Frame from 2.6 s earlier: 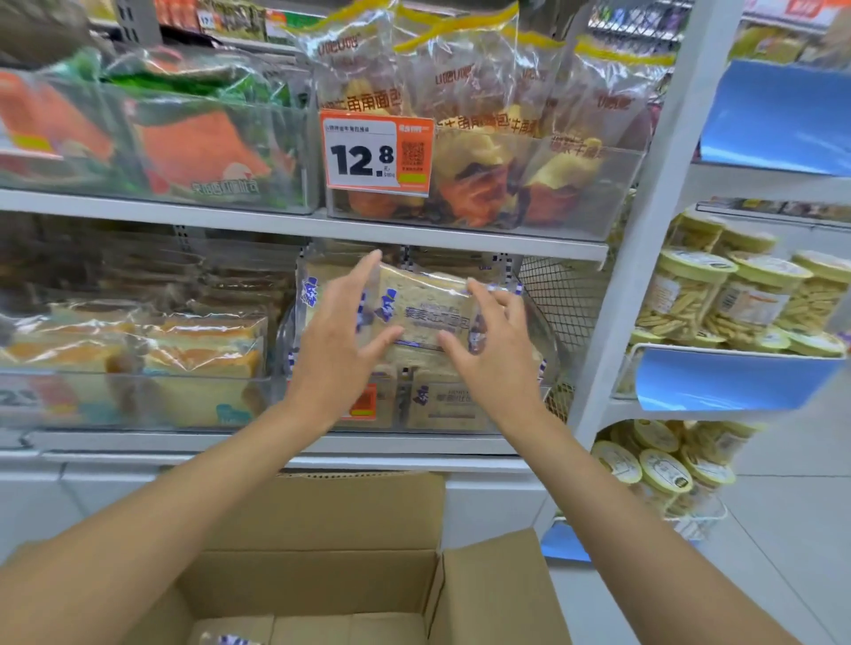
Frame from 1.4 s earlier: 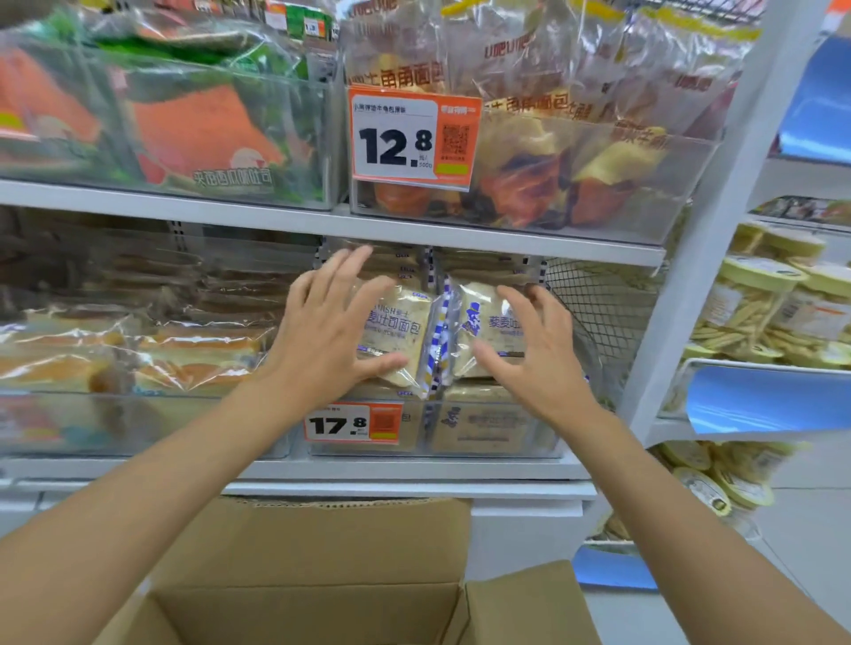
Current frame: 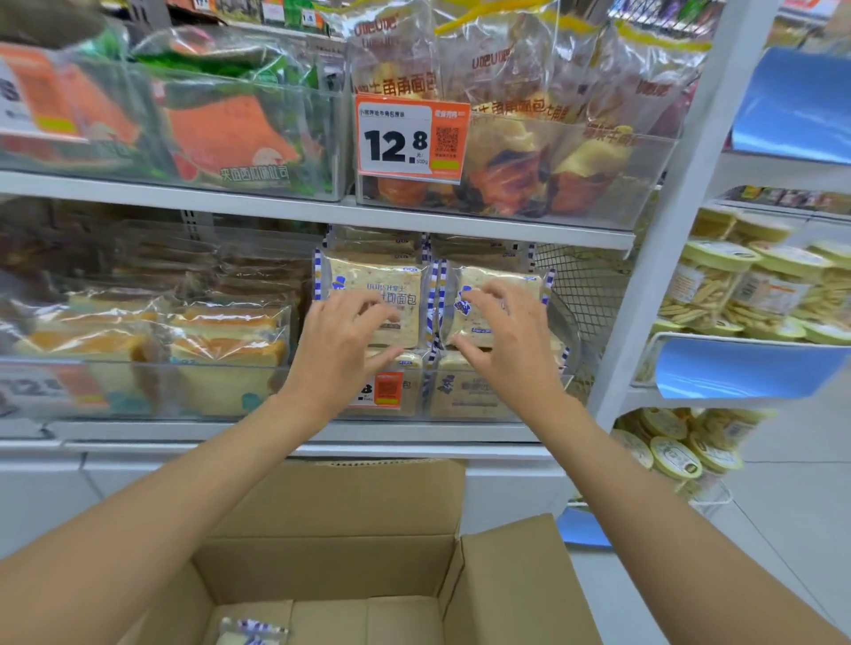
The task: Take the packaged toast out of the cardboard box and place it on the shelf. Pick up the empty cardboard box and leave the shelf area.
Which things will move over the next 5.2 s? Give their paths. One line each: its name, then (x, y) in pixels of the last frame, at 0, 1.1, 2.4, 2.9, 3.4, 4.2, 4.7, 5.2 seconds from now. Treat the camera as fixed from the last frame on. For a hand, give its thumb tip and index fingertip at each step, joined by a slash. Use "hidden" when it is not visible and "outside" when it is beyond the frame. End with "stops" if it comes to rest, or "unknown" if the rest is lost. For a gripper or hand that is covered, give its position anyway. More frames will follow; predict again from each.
blue-and-white toast packet: (253, 634) outside (530, 314) (505, 310) stops
left hand: (398, 350)/(392, 320) outside/(254, 615) (483, 310)/(463, 230) (472, 338)/(460, 261) (468, 346)/(464, 269) (440, 357)/(430, 295) (243, 559)/(226, 494) outside
right hand: (456, 339)/(467, 299) outside (566, 324)/(601, 270) (507, 321)/(537, 260) (503, 350)/(527, 291) (504, 376)/(505, 334) (477, 542)/(470, 501) outside/(496, 596)

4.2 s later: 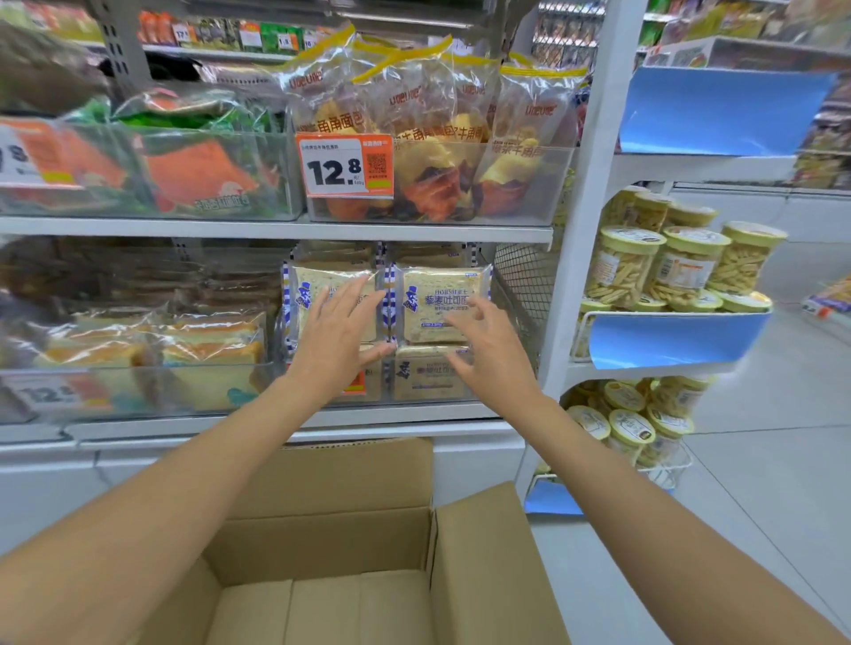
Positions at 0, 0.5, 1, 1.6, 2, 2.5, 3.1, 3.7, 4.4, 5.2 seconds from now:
cardboard box: (332, 572) (332, 572) (332, 572) outside outside (290, 616) outside outside hidden hidden
left hand: (391, 346)/(380, 295) (230, 522)/(215, 473) outside/(6, 599) (165, 613)/(155, 576) (171, 622)/(162, 574) outside/(169, 582) (516, 624)/(496, 551) outside unknown
right hand: (448, 360)/(447, 323) (431, 500)/(427, 469) (460, 612)/(460, 552) (478, 591)/(463, 520) (380, 606)/(416, 552) (417, 618)/(431, 570) outside unknown

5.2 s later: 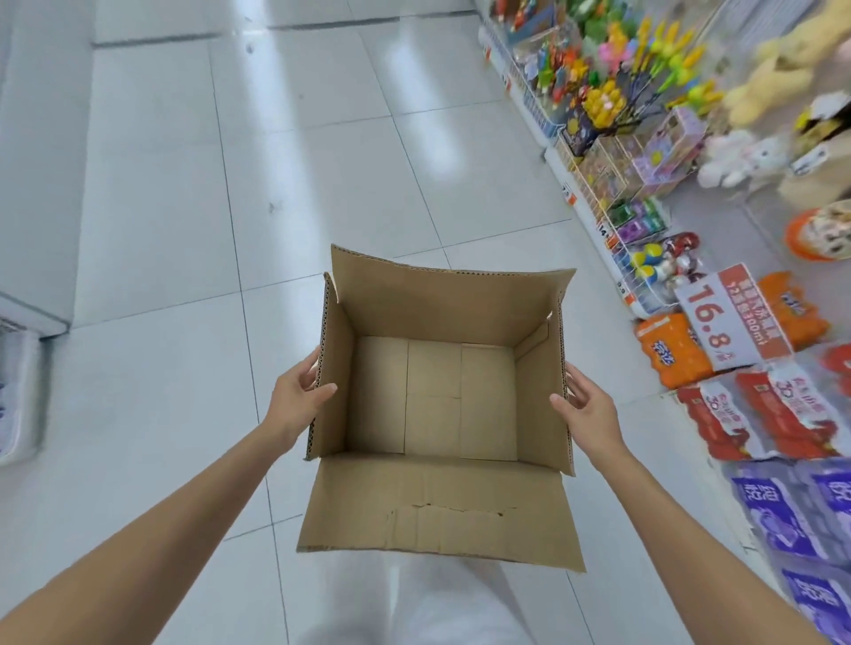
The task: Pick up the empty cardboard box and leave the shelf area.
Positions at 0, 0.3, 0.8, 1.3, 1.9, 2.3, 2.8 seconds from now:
cardboard box: (439, 399) (435, 211) (418, 25) outside outside outside outside
left hand: (331, 391)/(323, 350) (348, 200)/(341, 174) (351, 1)/outside outside outside outside outside
right hand: (552, 401)/(563, 365) (530, 208)/(535, 184) (490, 27)/(498, 13) outside outside outside (467, 7)/(478, 1)

